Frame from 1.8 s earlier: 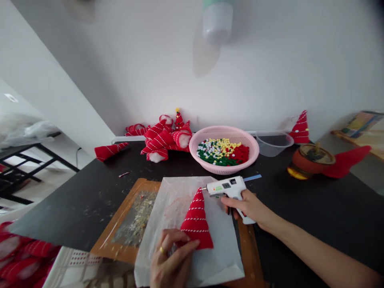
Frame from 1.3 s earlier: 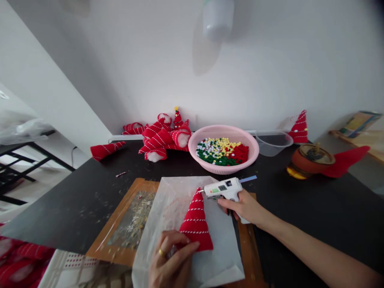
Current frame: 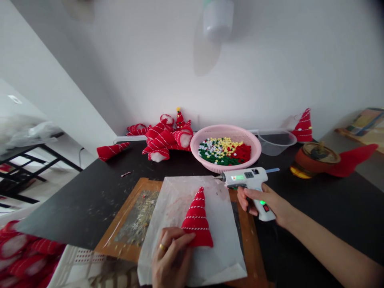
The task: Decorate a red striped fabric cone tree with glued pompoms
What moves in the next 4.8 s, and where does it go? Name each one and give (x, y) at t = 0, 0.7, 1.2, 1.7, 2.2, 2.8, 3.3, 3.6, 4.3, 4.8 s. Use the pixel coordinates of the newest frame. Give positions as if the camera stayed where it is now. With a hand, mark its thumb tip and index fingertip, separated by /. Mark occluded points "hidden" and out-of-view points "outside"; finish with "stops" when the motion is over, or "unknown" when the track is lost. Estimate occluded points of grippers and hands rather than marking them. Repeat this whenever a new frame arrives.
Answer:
white hot glue gun: (250, 181) (302, 197) (302, 197) (297, 195) stops
left hand: (186, 242)/(194, 238) (182, 240)/(191, 240) (180, 239)/(186, 242) (182, 234)/(189, 235) (181, 233)/(187, 236) (181, 230)/(188, 233) (182, 232)/(189, 236) stops
right hand: (241, 192)/(245, 205) (293, 204)/(289, 205) (296, 208)/(320, 227) (245, 150)/(242, 152) (239, 157)/(236, 159) (230, 150)/(231, 153) (196, 211)/(195, 214) (194, 217)/(193, 220) (230, 151)/(232, 152) (208, 171)/(208, 173)

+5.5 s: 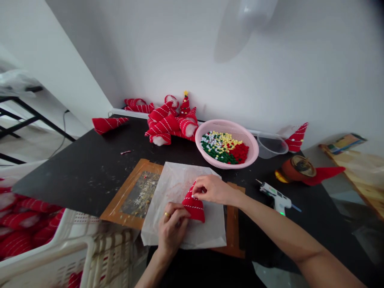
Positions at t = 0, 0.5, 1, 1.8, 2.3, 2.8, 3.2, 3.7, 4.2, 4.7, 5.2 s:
red pompom: hidden hidden hidden hidden (246, 147) (246, 156) (199, 213) (198, 213) hidden hidden hidden
left hand: (183, 213)/(189, 218) (182, 213)/(189, 218) (182, 213)/(189, 218) (182, 213)/(185, 195) (183, 214)/(189, 199) (177, 210)/(183, 207) (180, 216)/(183, 210) (184, 213)/(192, 208) stops
right hand: (195, 196)/(193, 198) (195, 198)/(190, 202) (195, 196)/(191, 203) (225, 159)/(225, 160) (249, 150)/(243, 146) (245, 157)/(245, 159) (203, 220)/(197, 216) (202, 221)/(195, 216) (240, 150)/(236, 149) (231, 144)/(228, 145) (235, 138)/(232, 138)

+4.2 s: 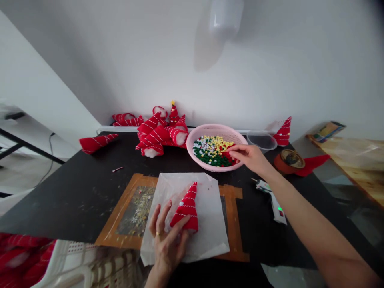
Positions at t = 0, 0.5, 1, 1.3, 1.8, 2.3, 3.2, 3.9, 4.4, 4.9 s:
yellow pompom: hidden hidden hidden hidden hidden (202, 179) (197, 205) (196, 204) stops
right hand: (230, 153)/(226, 152) (221, 148)/(219, 149) (225, 140)/(223, 141) (216, 141)/(217, 139) (220, 142)/(221, 143) (206, 179)/(204, 178) (197, 207)/(197, 205) (196, 206)/(196, 204) (195, 207)/(196, 206) (194, 206)/(193, 208)

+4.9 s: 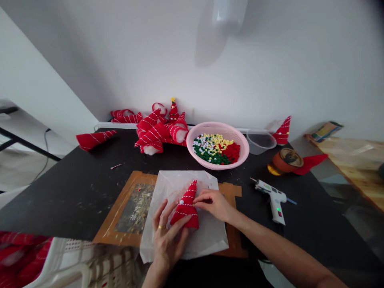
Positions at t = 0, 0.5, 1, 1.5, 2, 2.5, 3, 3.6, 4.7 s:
yellow pompom: hidden hidden (217, 144) (196, 169) (189, 187) (191, 191) stops
right hand: (194, 204)/(193, 205) (219, 144)/(217, 144) (215, 147)/(216, 144) (198, 164)/(196, 166) (190, 184)/(189, 187) (194, 190)/(193, 193) (200, 180)/(193, 182) (226, 147)/(217, 148) (200, 194)/(195, 196)

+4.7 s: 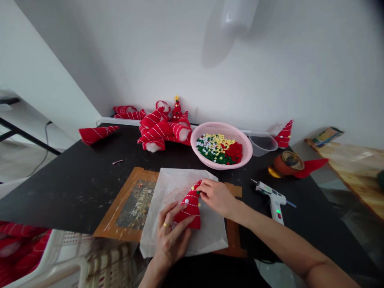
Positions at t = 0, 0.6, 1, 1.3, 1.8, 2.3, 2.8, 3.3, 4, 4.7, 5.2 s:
red striped fabric cone tree: (190, 207) (189, 208) (190, 207) (190, 208) (192, 208) (191, 209) (191, 208) (193, 208) (193, 207) (197, 208) (199, 208)
white hot glue gun: (273, 196) (273, 196) (273, 196) (273, 196) (273, 196) (273, 196) (273, 196) (273, 196) (277, 198) (291, 198) (250, 196)
white pompom: (187, 201) (187, 201) (187, 201) (187, 201) (187, 201) (187, 201) (187, 201) (187, 201) (187, 201) (201, 204) (205, 205)
yellow pompom: (193, 188) (193, 188) (193, 188) (193, 188) (193, 188) (193, 188) (193, 188) (193, 188) (193, 188) (199, 189) (200, 190)
green pompom: (198, 193) (196, 195) (196, 196) (196, 197) (198, 196) (198, 196) (198, 196) (198, 196) (198, 196) (204, 197) (206, 197)
left hand: (184, 223)/(193, 218) (185, 223)/(194, 218) (185, 223)/(194, 217) (185, 223)/(195, 218) (186, 225)/(197, 219) (186, 224)/(196, 219) (186, 224)/(197, 218) (187, 224)/(198, 219) (182, 225)/(179, 210) (187, 224)/(197, 220) (195, 228)/(205, 224)
right hand: (202, 192)/(196, 194) (201, 196)/(196, 198) (202, 199)/(196, 199) (202, 201)/(196, 201) (201, 179)/(195, 180) (203, 185)/(193, 183) (201, 185)/(196, 186) (258, 193)/(254, 185) (280, 208)/(284, 217) (265, 208)/(265, 202) (239, 207)/(234, 206)

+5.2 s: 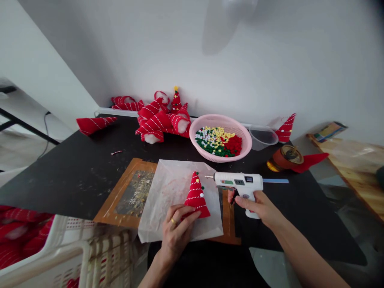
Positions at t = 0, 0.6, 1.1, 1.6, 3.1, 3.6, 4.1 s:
white hot glue gun: (244, 184) (223, 191) (219, 193) (218, 195) (237, 177) (227, 182) (222, 184)
right hand: (234, 197)/(230, 197) (217, 205)/(218, 206) (214, 207)/(209, 203) (214, 209)/(209, 206) (230, 187)/(225, 193) (220, 193)/(220, 198) (215, 195)/(214, 195)

